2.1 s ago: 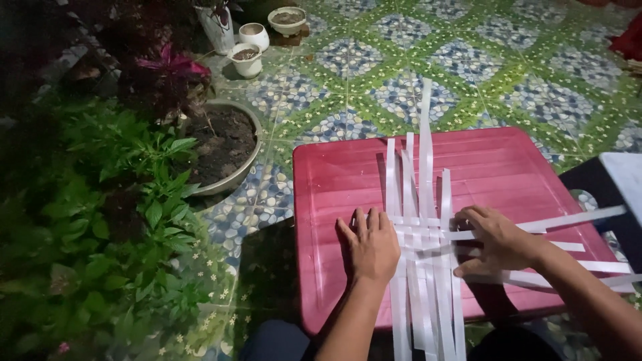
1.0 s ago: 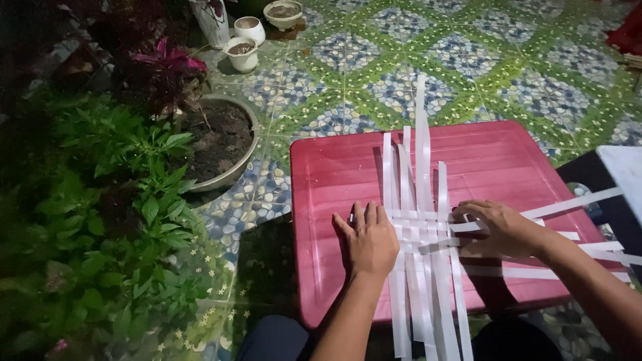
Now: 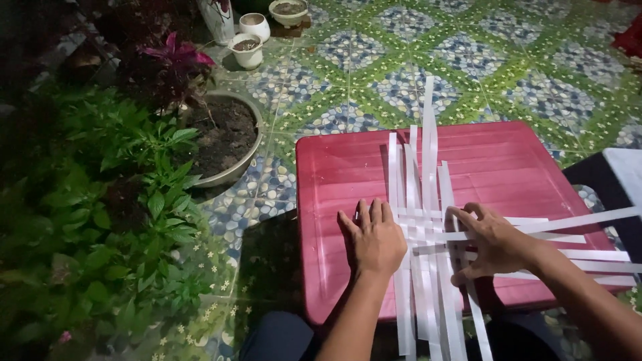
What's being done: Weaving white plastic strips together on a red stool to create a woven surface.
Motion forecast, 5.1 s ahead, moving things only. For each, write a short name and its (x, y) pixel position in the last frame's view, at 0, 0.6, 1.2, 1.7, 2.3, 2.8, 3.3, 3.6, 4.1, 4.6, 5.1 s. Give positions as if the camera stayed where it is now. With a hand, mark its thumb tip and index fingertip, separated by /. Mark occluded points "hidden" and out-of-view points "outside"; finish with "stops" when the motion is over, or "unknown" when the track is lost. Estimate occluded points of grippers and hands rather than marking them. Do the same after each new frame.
white plastic strip: (463, 263) (462, 264) (459, 263) (464, 270) (464, 270) (464, 270) (464, 270) (466, 274) (477, 279) stops
white plastic strip: hidden hidden hidden hidden (602, 273) (537, 302) (524, 306) (495, 318) (535, 314) (518, 310) (516, 310)
right hand: (457, 286)/(446, 210) (468, 282)/(454, 217) (464, 281)/(455, 214) (477, 259)/(470, 205) (583, 276)/(586, 299) (552, 316)/(547, 326) (536, 319)/(528, 322) (470, 326)/(481, 330) (516, 331)/(513, 331) (497, 322)/(498, 328) (499, 322)/(503, 334)

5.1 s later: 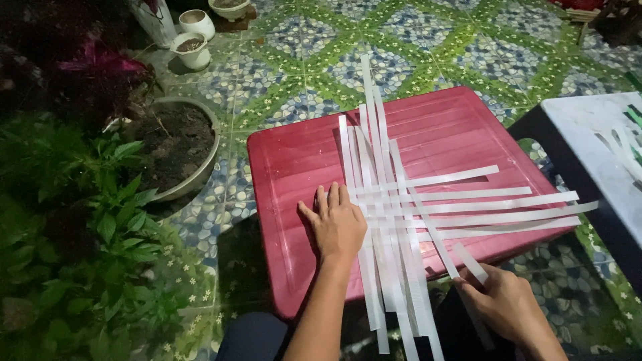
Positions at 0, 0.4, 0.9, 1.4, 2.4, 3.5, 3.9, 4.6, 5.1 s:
white plastic strip: (437, 243) (437, 243) (437, 242) (438, 242) (438, 242) (438, 242) (438, 242) (453, 234) (462, 224)
white plastic strip: (473, 267) (473, 267) (472, 267) (522, 235) (593, 261) (541, 251) (544, 248) (471, 227) (484, 214)
right hand: (459, 281)/(465, 291) (459, 280)/(462, 287) (458, 280)/(464, 291) (482, 254)/(502, 259) (555, 224)/(574, 222) (477, 246)/(468, 227) (458, 261)/(475, 235) (454, 260)/(465, 250) (466, 244)/(490, 269)

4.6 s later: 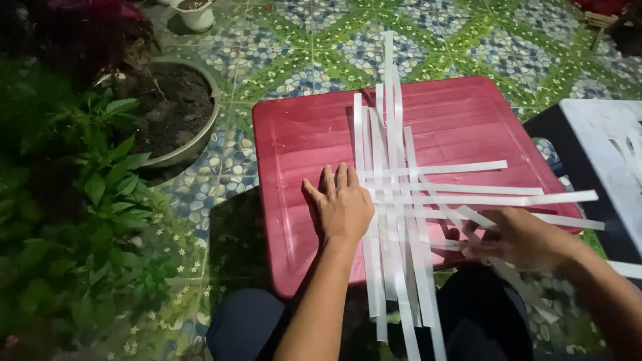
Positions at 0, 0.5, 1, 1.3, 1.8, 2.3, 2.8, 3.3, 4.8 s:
white plastic strip: (463, 227) (473, 217) (481, 218) (482, 214) (478, 213) (496, 214) (501, 212) (506, 208) (472, 222)
white plastic strip: (483, 221) (498, 209) (522, 218) (526, 214) (540, 246) (575, 234) (591, 227) (600, 229) (602, 285)
right hand: (462, 252)/(474, 244) (476, 237)/(497, 264) (515, 246)/(516, 256) (521, 245)/(523, 254) (543, 283)/(527, 242) (552, 255)/(544, 253) (574, 259)/(560, 265) (585, 266)/(573, 274) (564, 295)/(565, 292)

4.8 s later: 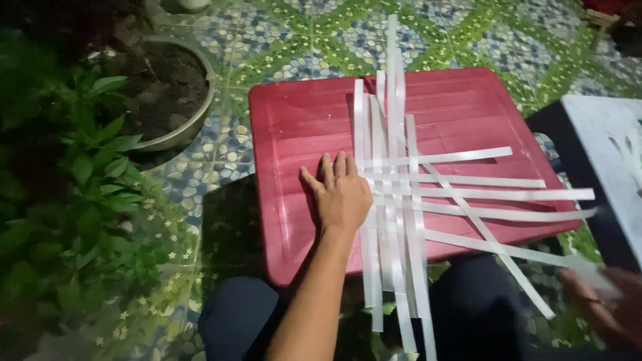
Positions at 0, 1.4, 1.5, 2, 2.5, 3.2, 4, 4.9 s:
white plastic strip: (471, 216) (438, 215) (431, 214) (427, 209) (425, 206) (422, 198) (425, 202) (427, 209)
white plastic strip: (598, 281) (449, 248) (440, 245) (453, 242) hidden hidden hidden hidden
left hand: (360, 179)/(350, 157) (364, 178)/(351, 156) (364, 178)/(352, 156) (366, 179)/(352, 155) (365, 178)/(351, 155) (373, 175)/(351, 154) (367, 169)/(352, 156) (364, 177)/(350, 160)
right hand: (560, 289)/(561, 286) (437, 272)/(442, 247) (434, 273)/(436, 251) (445, 266)/(440, 244) (447, 240)/(443, 160) (442, 220)/(424, 153) (437, 217)/(419, 162) (430, 235)/(416, 159)

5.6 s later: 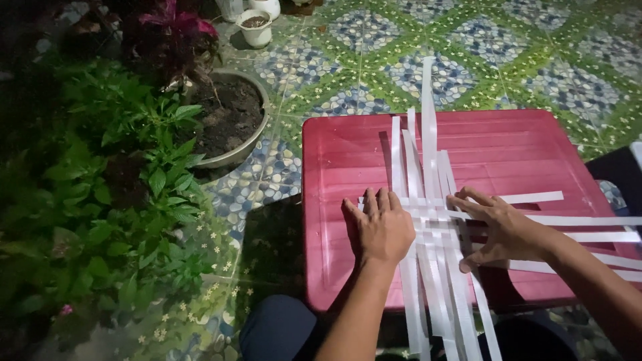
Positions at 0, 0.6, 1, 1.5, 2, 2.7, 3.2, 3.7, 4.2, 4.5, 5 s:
white plastic strip: hidden hidden hidden hidden (575, 287) (582, 288) (543, 284) (507, 257) (521, 259) (541, 292) (585, 284)
right hand: (469, 271)/(451, 198) (476, 272)/(460, 197) (473, 273)/(458, 196) (509, 213)/(528, 167) (579, 298)/(571, 292) (587, 299)/(581, 281) (535, 269)/(535, 264) (503, 252)/(499, 261) (520, 254)/(516, 269) (542, 276)/(537, 284) (587, 266)/(578, 271)

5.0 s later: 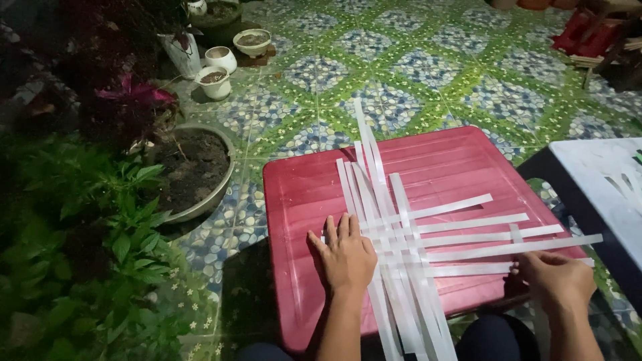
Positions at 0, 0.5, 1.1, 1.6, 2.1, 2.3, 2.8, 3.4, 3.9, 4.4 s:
white plastic strip: (529, 276) (544, 277) (492, 268) (446, 248) (468, 275) (465, 274) (439, 257) (439, 260) (435, 253) (431, 252)
right hand: (526, 259)/(521, 264) (536, 252)/(542, 255) (475, 250)/(475, 241) (446, 242)/(442, 235) (474, 291)/(485, 286) (472, 298)/(482, 290) (438, 264)/(443, 258) (452, 290)/(456, 289) (449, 288)/(453, 273) (443, 286)/(444, 288)

